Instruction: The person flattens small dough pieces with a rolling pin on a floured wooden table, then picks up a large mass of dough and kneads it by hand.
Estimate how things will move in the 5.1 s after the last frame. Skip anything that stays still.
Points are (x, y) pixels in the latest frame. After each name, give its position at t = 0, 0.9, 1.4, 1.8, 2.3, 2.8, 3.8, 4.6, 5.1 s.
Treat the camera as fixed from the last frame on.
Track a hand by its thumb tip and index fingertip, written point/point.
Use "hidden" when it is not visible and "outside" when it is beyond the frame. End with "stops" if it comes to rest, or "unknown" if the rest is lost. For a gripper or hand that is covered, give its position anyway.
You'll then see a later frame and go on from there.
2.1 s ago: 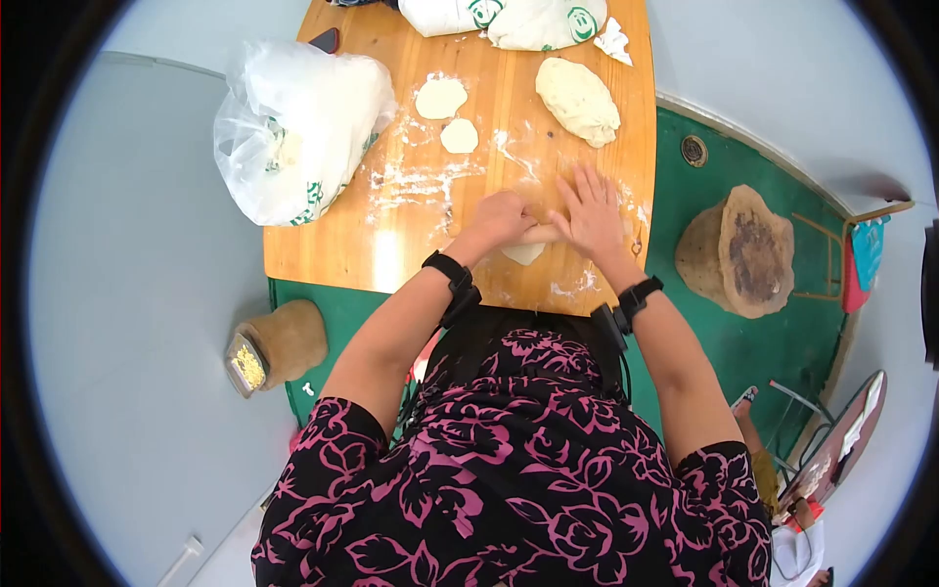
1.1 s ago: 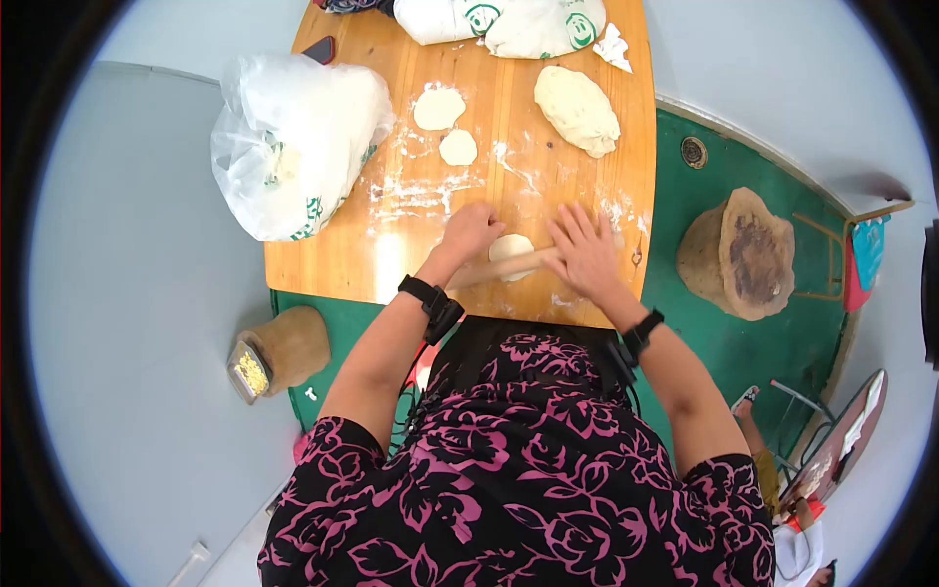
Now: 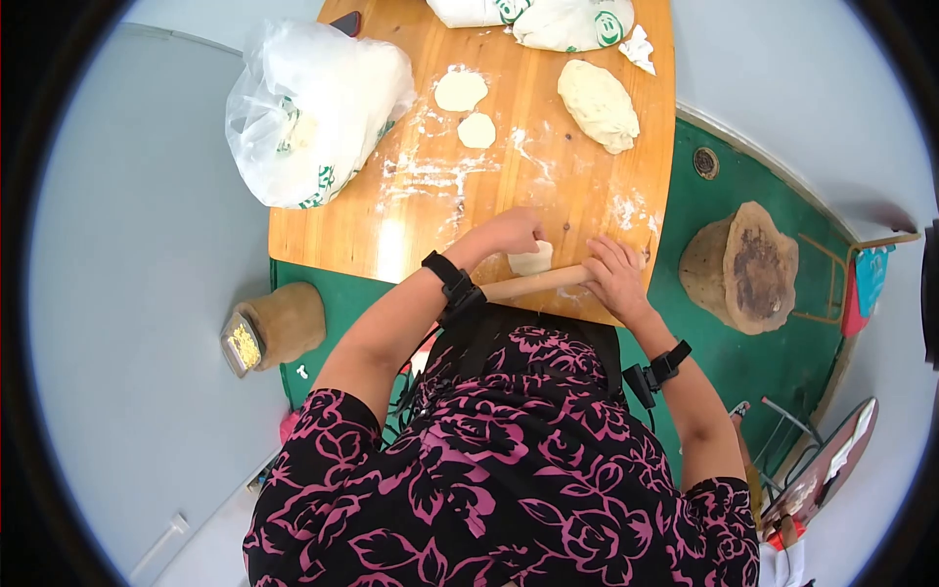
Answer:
wooden rolling pin: (555, 279) (556, 259) (556, 257) (548, 245) (546, 245) (546, 228) (567, 215) (539, 230) (549, 215)
flat round dough wrapper: (530, 257) (539, 239) (539, 239) (537, 240) (537, 235) (537, 235) (533, 247) (538, 245) (540, 243)
left hand: (537, 249)/(542, 241) (539, 224)/(530, 222) (538, 222)/(529, 221) (517, 206)/(509, 209) (506, 231)/(497, 214) (496, 218)/(488, 216) (522, 252)/(516, 255) (529, 249)/(525, 256) (528, 249)/(524, 257)
right hand: (588, 282)/(588, 264) (574, 274)/(584, 236) (574, 263)/(590, 225) (573, 238)/(590, 204) (572, 252)/(588, 220) (585, 236)/(593, 213) (599, 263)/(613, 246) (566, 249)/(573, 214) (575, 235)/(583, 203)

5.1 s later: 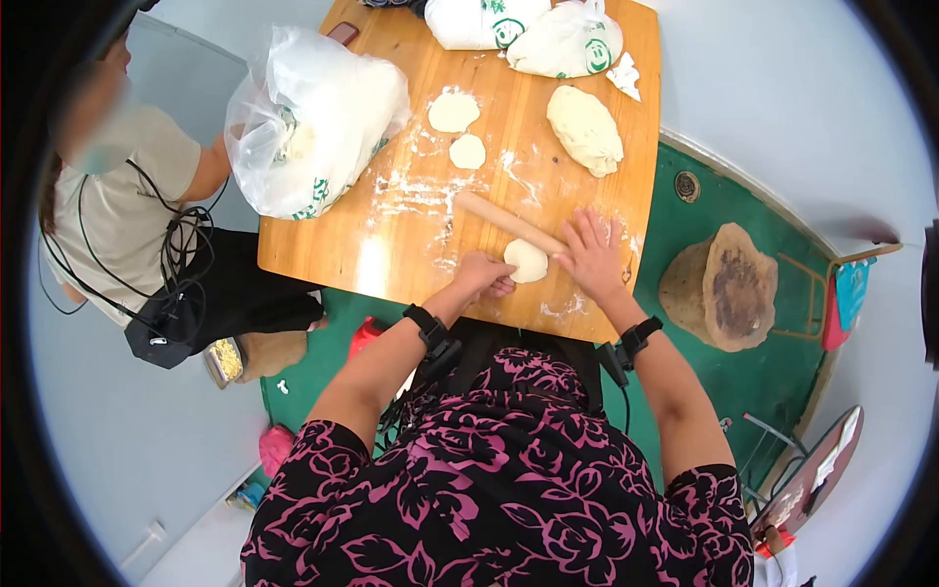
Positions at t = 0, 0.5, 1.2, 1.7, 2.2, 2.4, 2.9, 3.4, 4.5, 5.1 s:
wooden rolling pin: (534, 235) (534, 240) (542, 230) (566, 228) (583, 231) (576, 232) (545, 237) (530, 239) (511, 241) (539, 201)
flat round dough wrapper: (525, 261) (532, 262) (536, 259) (544, 263) (534, 264) (526, 246) (522, 253) (520, 250) (501, 241) (506, 234)
left hand: (513, 267)/(509, 276) (510, 270)/(499, 275) (501, 309)/(517, 275) (548, 258)/(551, 242) (532, 244)/(530, 238) (509, 237)/(504, 234) (510, 258)/(507, 257) (505, 250)/(502, 251) (479, 237)/(467, 231) (507, 268)/(512, 253)
right hand: (559, 254)/(567, 223) (564, 278)/(575, 257) (567, 257)/(579, 224) (587, 263)/(598, 245) (601, 261)/(616, 243) (593, 265)/(608, 247) (557, 266)/(572, 234) (551, 269)/(555, 241) (521, 263)/(528, 229) (572, 228)/(573, 204)

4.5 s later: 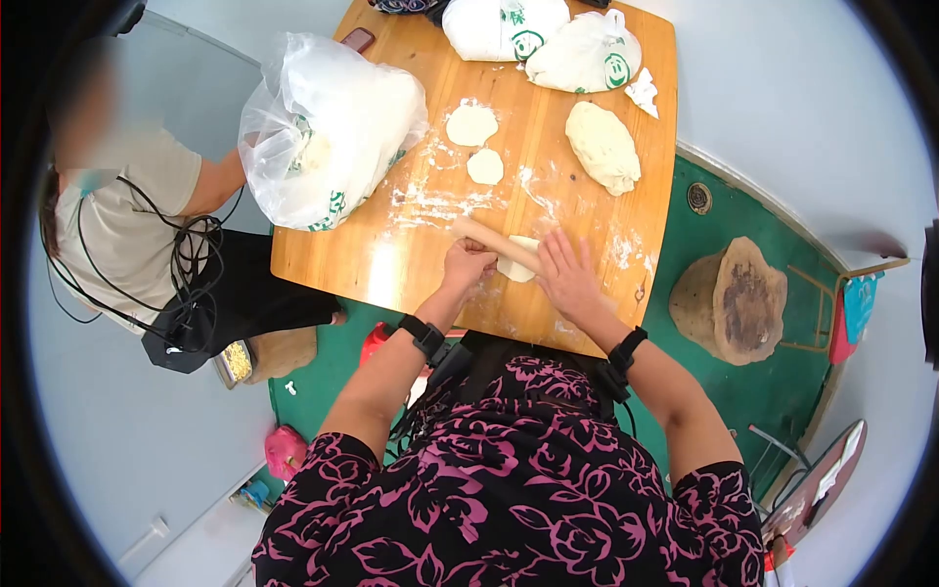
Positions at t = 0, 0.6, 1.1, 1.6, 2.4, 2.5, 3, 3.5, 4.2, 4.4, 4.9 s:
wooden rolling pin: (528, 258) (556, 219) (517, 250) (518, 238) (589, 240) (589, 236) (552, 253) (550, 247) (556, 222) (555, 236) (583, 238)
flat round dough wrapper: (518, 258) (523, 252) (520, 260) (521, 262) (528, 266) (545, 258) (543, 253) (545, 253) (543, 248) (545, 255) (540, 249)
left hand: (495, 253)/(484, 246) (523, 285)/(528, 270) (516, 324)/(520, 291) (514, 326)/(520, 299) (526, 255)/(527, 244) (540, 250)/(537, 243) (528, 266)/(520, 259) (526, 295)/(533, 265) (539, 305)/(547, 279) (531, 273)/(535, 253) (518, 272)/(527, 244)
right hand: (537, 281)/(545, 247) (588, 247)/(591, 223) (549, 263)/(555, 233) (550, 239)/(566, 204) (615, 274)/(627, 258) (615, 272)/(627, 256) (579, 283)/(588, 261) (568, 282)/(577, 253) (588, 230)/(596, 210) (593, 271)/(604, 251) (607, 291)/(622, 278)

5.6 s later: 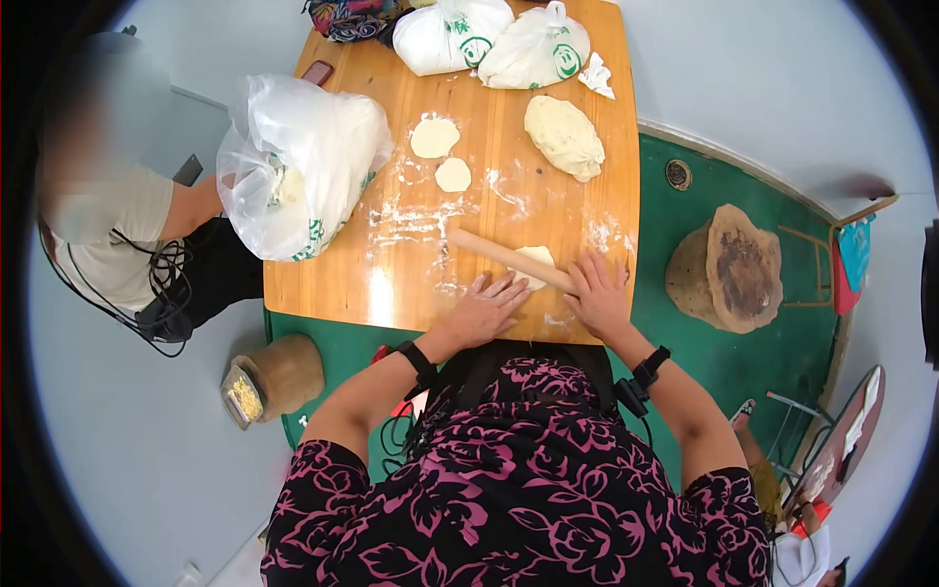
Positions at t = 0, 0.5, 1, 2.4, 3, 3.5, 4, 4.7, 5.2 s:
wooden rolling pin: (528, 266) (521, 263) (513, 267) (572, 215) (564, 224) (570, 231) (571, 231) (580, 242) (580, 242)
flat round dough wrapper: (533, 267) (530, 263) (524, 262) (525, 259) (473, 218) (437, 139) stops
left hand: (513, 323)/(527, 290) (506, 314)/(514, 283) (539, 343)/(546, 299) (511, 259)/(499, 248) (465, 209)/(458, 199) (425, 148)/(414, 143) (514, 158)/(508, 146) (567, 184)/(581, 134) (573, 185)/(581, 131)
right hand: (567, 296)/(575, 269) (558, 282)/(558, 261) (557, 276)/(551, 252) (593, 255)/(607, 239) (588, 261)/(603, 243) (587, 261)/(602, 243) (590, 261)/(604, 242) (591, 171)/(605, 158) (584, 160)/(592, 151)

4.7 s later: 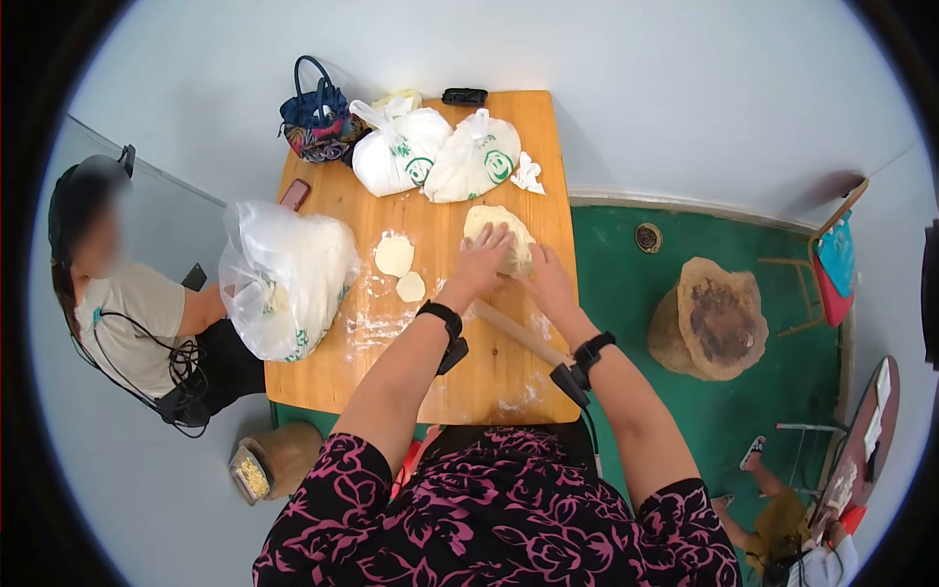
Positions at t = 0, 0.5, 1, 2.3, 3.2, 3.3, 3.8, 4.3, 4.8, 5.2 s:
small dough ball: hidden hidden hidden hidden (539, 271) (539, 272) (495, 302) (446, 335) hidden hidden
left hand: (504, 284)/(511, 237) (509, 285)/(511, 234) (519, 287)/(510, 232) (520, 283)/(512, 233) (523, 270)/(530, 246) (524, 270)/(530, 245) (481, 275)/(503, 289) (440, 304)/(460, 307) (455, 307)/(485, 297) (449, 300)/(484, 291)
right hand: (520, 271)/(531, 257) (518, 260)/(526, 249) (533, 270)/(518, 254) (525, 265)/(525, 254) (540, 264)/(539, 269) (542, 260)/(540, 266) (487, 326)/(491, 305) (442, 333)/(447, 300) (436, 312)/(436, 273) (418, 300)/(410, 259)

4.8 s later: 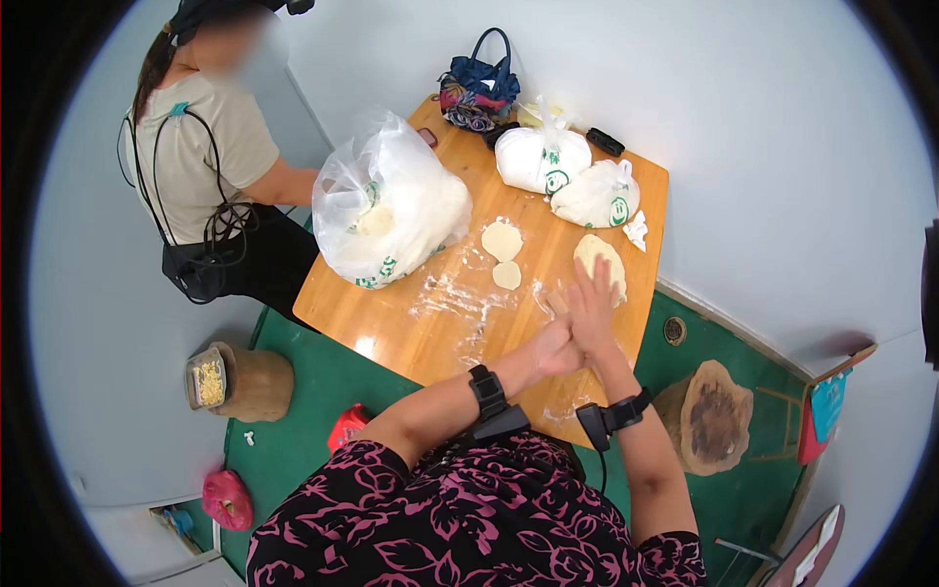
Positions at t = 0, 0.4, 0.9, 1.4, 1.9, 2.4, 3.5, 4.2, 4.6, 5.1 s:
small dough ball: hidden hidden hidden hidden hidden (569, 310) (614, 400) (608, 391) (611, 399) (604, 394)
left hand: (580, 304)/(606, 307) (583, 295)/(611, 301) (563, 280)/(592, 279) (555, 311)/(581, 301) (547, 293)/(582, 298) (533, 280)/(559, 293) (369, 211)/(374, 208) (467, 292)/(469, 284) (499, 329)/(481, 296) (527, 374)/(527, 332)
right hand: (565, 301)/(578, 269) (570, 282)/(577, 245) (549, 327)/(553, 284) (517, 340)/(519, 299) (524, 304)/(536, 272) (574, 290)/(568, 285) (619, 378)/(613, 381) (613, 369)/(608, 373) (617, 375)/(611, 380) (608, 372)/(603, 375)

